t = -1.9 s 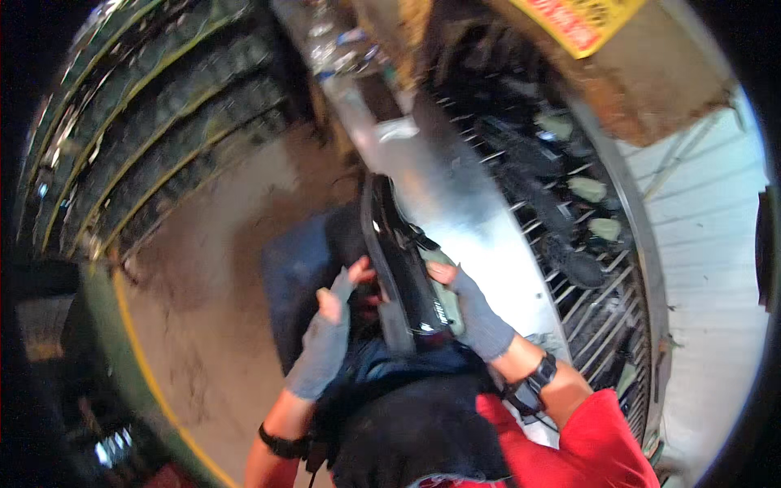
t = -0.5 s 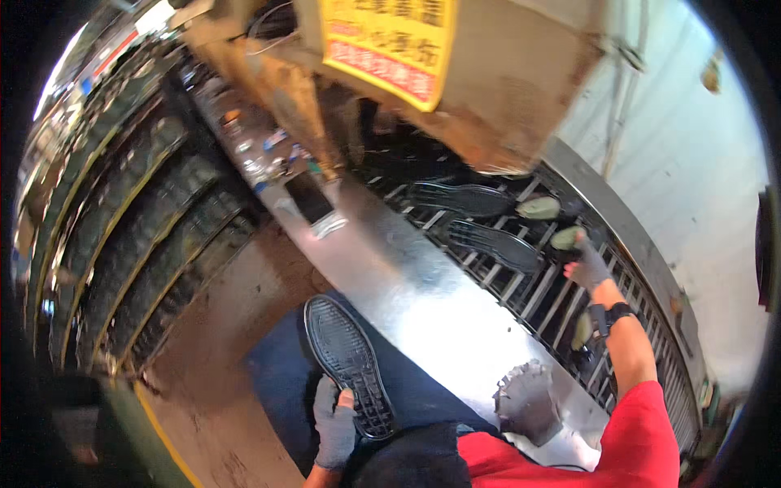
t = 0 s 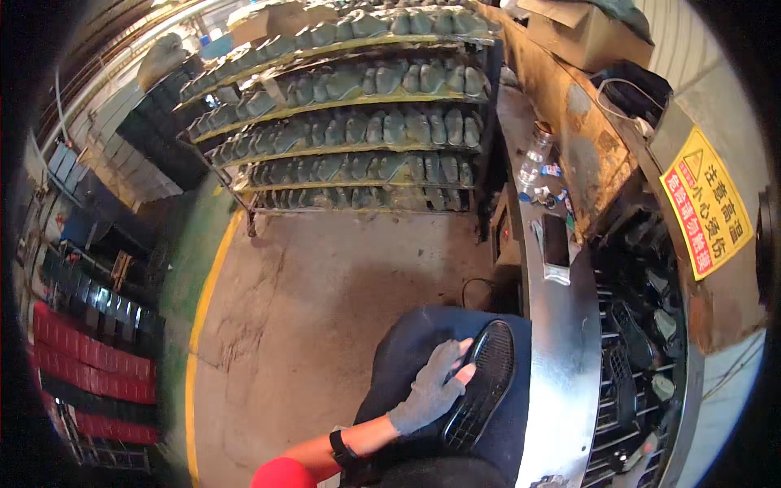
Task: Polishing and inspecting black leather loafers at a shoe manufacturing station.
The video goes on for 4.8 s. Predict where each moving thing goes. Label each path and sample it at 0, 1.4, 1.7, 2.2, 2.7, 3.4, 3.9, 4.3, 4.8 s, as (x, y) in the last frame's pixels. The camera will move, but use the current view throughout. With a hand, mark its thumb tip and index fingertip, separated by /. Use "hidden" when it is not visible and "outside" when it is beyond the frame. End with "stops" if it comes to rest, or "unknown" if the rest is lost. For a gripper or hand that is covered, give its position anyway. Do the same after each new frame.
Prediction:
black loafer on green last: hidden (541, 400) (515, 399) (482, 395) (478, 401) (465, 402) (519, 392) (514, 398) (498, 439)
black rubber sole: (481, 383) (476, 385) (474, 350) (491, 321) (481, 342) (445, 357) (493, 374) (467, 395) (448, 466)
left hand: (473, 371)/(468, 344) (496, 346)/(487, 314) (477, 300)/(506, 299) (467, 313)/(509, 314) (485, 415)/(495, 337) (410, 446)/(431, 348) (503, 376)/(505, 357) (489, 399)/(489, 370) (478, 404)/(481, 426)
right hand: (623, 432)/(630, 417) (577, 394)/(517, 397) (556, 389)/(485, 394) (520, 384)/(481, 379) (512, 395)/(473, 390) (534, 408)/(511, 401) (504, 424)/(514, 373) (483, 432)/(506, 379) (473, 487)/(496, 425)

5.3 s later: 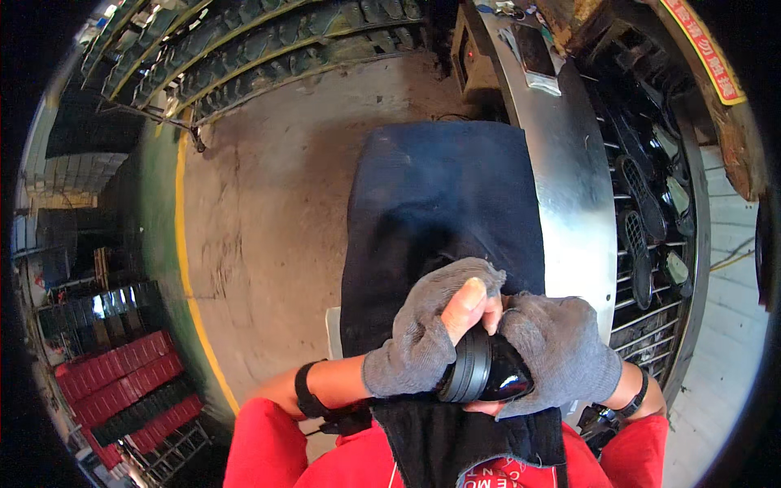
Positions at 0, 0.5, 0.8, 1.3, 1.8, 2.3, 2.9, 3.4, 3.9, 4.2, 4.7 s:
black loafer on green last: (505, 370) (513, 263) (498, 171) (444, 247) (455, 244) (464, 239) (495, 253) (486, 254) (468, 178) (581, 228) (647, 340)
black rubber sole: (466, 367) (470, 264) (480, 244) (493, 216) (483, 180) (464, 145) (455, 267) (446, 299) (439, 172) (560, 217) hidden
left hand: (475, 288)/(486, 319) (438, 177)/(473, 213) (440, 170)/(467, 175) (379, 188)/(450, 193) (400, 223)/(463, 194) (443, 240)/(429, 179) (468, 85)/(493, 138) (459, 192)/(435, 131) (449, 205)/(445, 183) (438, 181)/(472, 194) (455, 205)/(461, 210)
right hand: (484, 412)/(499, 322) (578, 209)/(506, 218) (429, 419)/(449, 316) (498, 271)/(519, 268) (474, 271)/(511, 165) (492, 254)/(498, 180) (519, 217)/(460, 241) (509, 276)/(482, 258) (490, 184)/(475, 191) (614, 248)/(571, 226) (640, 349)/(659, 340)

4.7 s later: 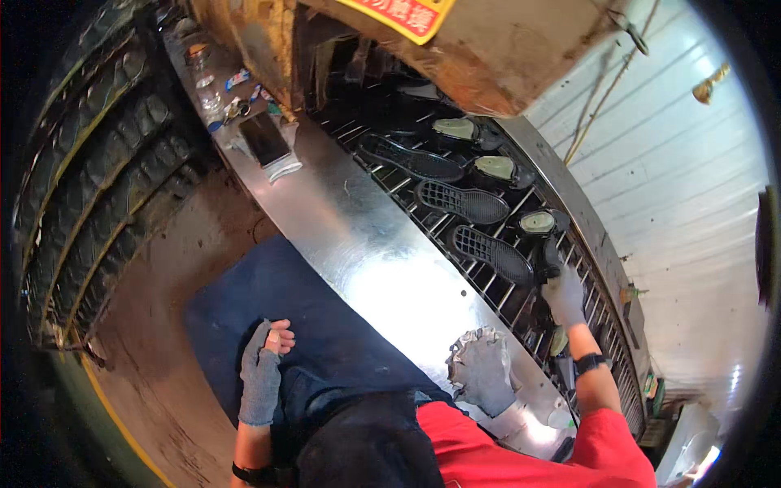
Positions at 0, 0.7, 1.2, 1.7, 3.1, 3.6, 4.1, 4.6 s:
black loafer on green last: (549, 271) (554, 326) stops
black loafer on green last: (543, 222) (543, 222) (543, 245) (301, 369) (297, 374) (299, 375) (273, 418) (240, 429)
black rubber sole: (493, 254) (312, 308) (294, 337) (319, 401) (229, 314) (235, 318) (260, 333) (247, 360)
left hand: (273, 331)/(287, 324) (300, 320)/(303, 306) (283, 345)/(281, 332) (245, 319)/(260, 270) (186, 315)/(236, 274) (193, 333)/(245, 286) (288, 418)/(240, 333) (244, 478)/(180, 387)
right hand: (546, 286)/(557, 265) (499, 240)/(503, 225) (546, 234)/(542, 234) (372, 359)/(353, 326) (329, 327)/(301, 350) (332, 330)/(301, 351) (320, 375)/(296, 378) (362, 340)/(346, 341)

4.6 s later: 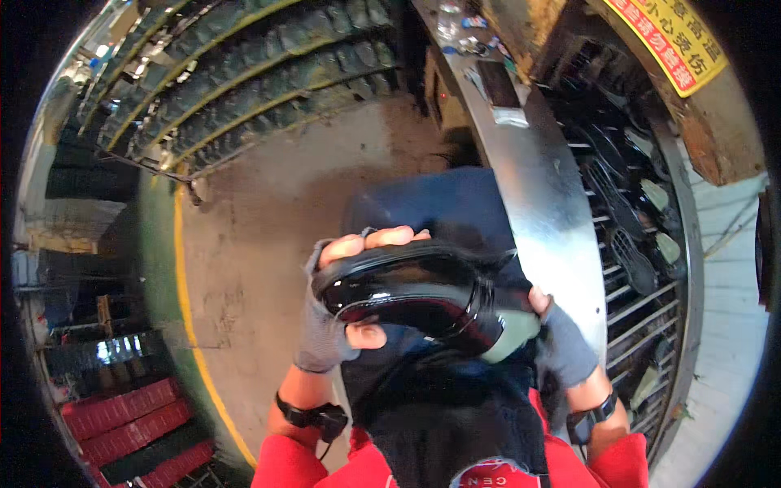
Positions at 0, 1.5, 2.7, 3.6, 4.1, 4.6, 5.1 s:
black loafer on green last: (421, 303) (489, 367) (410, 287) (427, 284) (433, 270) (437, 278) (445, 276)
black rubber sole: (409, 254) (459, 371) (457, 261) (459, 270) (421, 213) (429, 294) (441, 339)
left hand: (367, 361)/(360, 233) (455, 294)/(465, 324) (359, 227)/(427, 227) (358, 233)/(424, 240) (391, 280)/(403, 233) (433, 135)/(463, 158) (440, 232)/(414, 186)
right hand: (541, 285)/(508, 285) (474, 418)/(487, 324) (446, 385)/(457, 355) (472, 333)/(470, 331) (431, 295)/(444, 189) (490, 226)/(447, 235) (487, 300)/(465, 292)

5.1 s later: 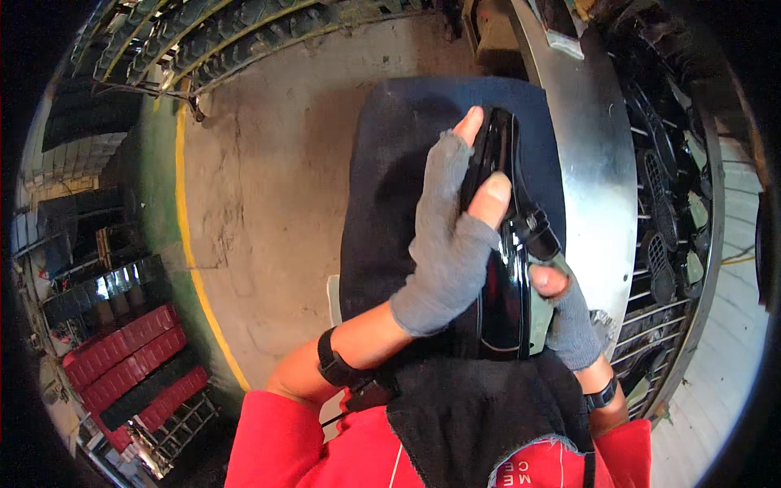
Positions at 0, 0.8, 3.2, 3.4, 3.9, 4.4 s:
black loafer on green last: (512, 244) (652, 357) (638, 416) stops
black loafer on green last: (696, 271) (696, 271) (570, 258) (515, 248) (517, 255) (514, 287)
black rubber sole: (660, 268) (660, 268) (497, 188) (496, 123) (522, 141) (505, 178)
left hand: (507, 180)/(478, 112) (471, 190)/(481, 188) (518, 110)/(544, 104) (485, 100)/(544, 108) (489, 121)/(558, 129) (526, 323)/(554, 186)
right hand: (535, 271)/(506, 250) (639, 358)/(657, 353) (604, 261)/(547, 244) (561, 249)/(506, 234) (559, 249)/(510, 229) (549, 269)/(501, 260)

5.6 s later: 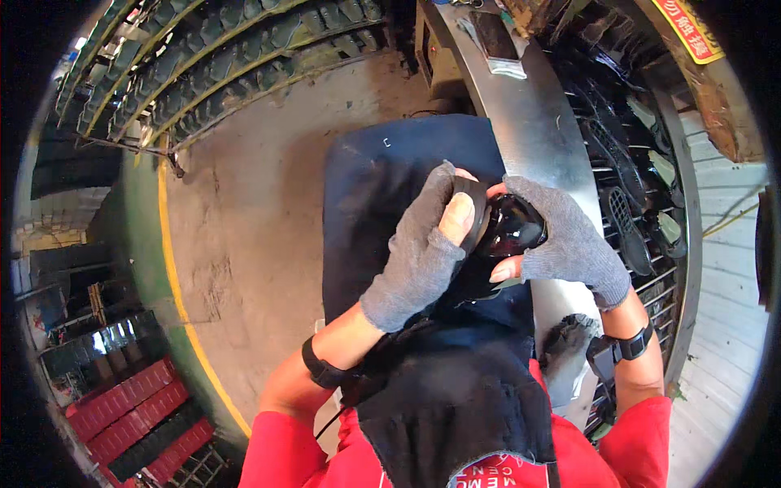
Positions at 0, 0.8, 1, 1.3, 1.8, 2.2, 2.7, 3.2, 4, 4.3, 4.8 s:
black loafer on green last: (510, 232) (494, 330) (497, 350) (495, 357) (483, 279) (459, 183) (419, 242) (439, 260) (463, 242) (449, 201) (456, 166)
black rubber sole: (473, 213) (454, 330) (457, 347) (452, 355) (435, 284) (514, 194) (445, 178) (435, 169) (429, 290) (414, 254) (424, 156)
left hand: (462, 196)/(474, 183) (453, 260)/(464, 285) (464, 265)/(469, 301) (434, 278)/(452, 308) (411, 202)/(440, 236) (398, 166)/(429, 164) (340, 199)/(418, 188) (414, 249)/(415, 209) (427, 171)/(408, 122) (418, 138)/(386, 93) (415, 197)/(424, 181)
right hand: (494, 275)/(497, 202) (477, 390)/(494, 283) (474, 399)/(490, 305) (472, 404)/(485, 308) (523, 269)/(472, 241) (394, 417)/(415, 340) (443, 265)/(481, 168) (441, 262)/(452, 146) (498, 273)/(462, 250) (474, 214)/(451, 215) (479, 176)/(456, 184)

